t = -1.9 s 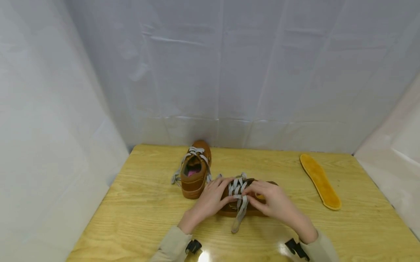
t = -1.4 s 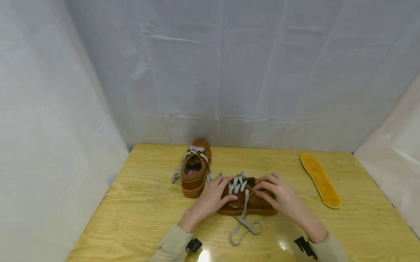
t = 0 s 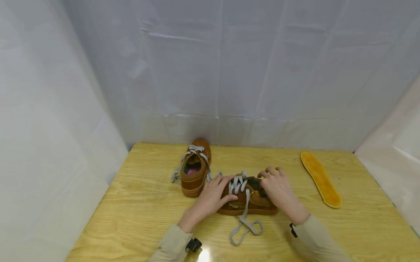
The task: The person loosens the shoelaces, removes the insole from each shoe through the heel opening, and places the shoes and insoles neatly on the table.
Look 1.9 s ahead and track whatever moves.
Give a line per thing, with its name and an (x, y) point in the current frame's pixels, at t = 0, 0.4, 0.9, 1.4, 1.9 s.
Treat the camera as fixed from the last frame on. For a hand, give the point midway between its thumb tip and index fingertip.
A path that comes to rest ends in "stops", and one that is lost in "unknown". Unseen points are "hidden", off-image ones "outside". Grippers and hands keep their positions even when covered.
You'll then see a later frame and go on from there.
right hand: (256, 183) (253, 184) (251, 179) (252, 181) (244, 178)

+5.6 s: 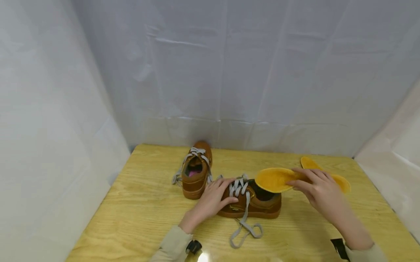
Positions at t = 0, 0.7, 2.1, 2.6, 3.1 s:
yellow-orange insole: (299, 180) (296, 184) (291, 189) (291, 180) (291, 180)
right hand: (282, 182) (279, 183) (279, 191) (280, 183) (266, 172)

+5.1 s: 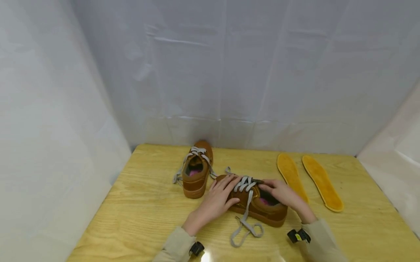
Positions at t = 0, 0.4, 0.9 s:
right hand: (251, 184) (260, 185) (254, 193)

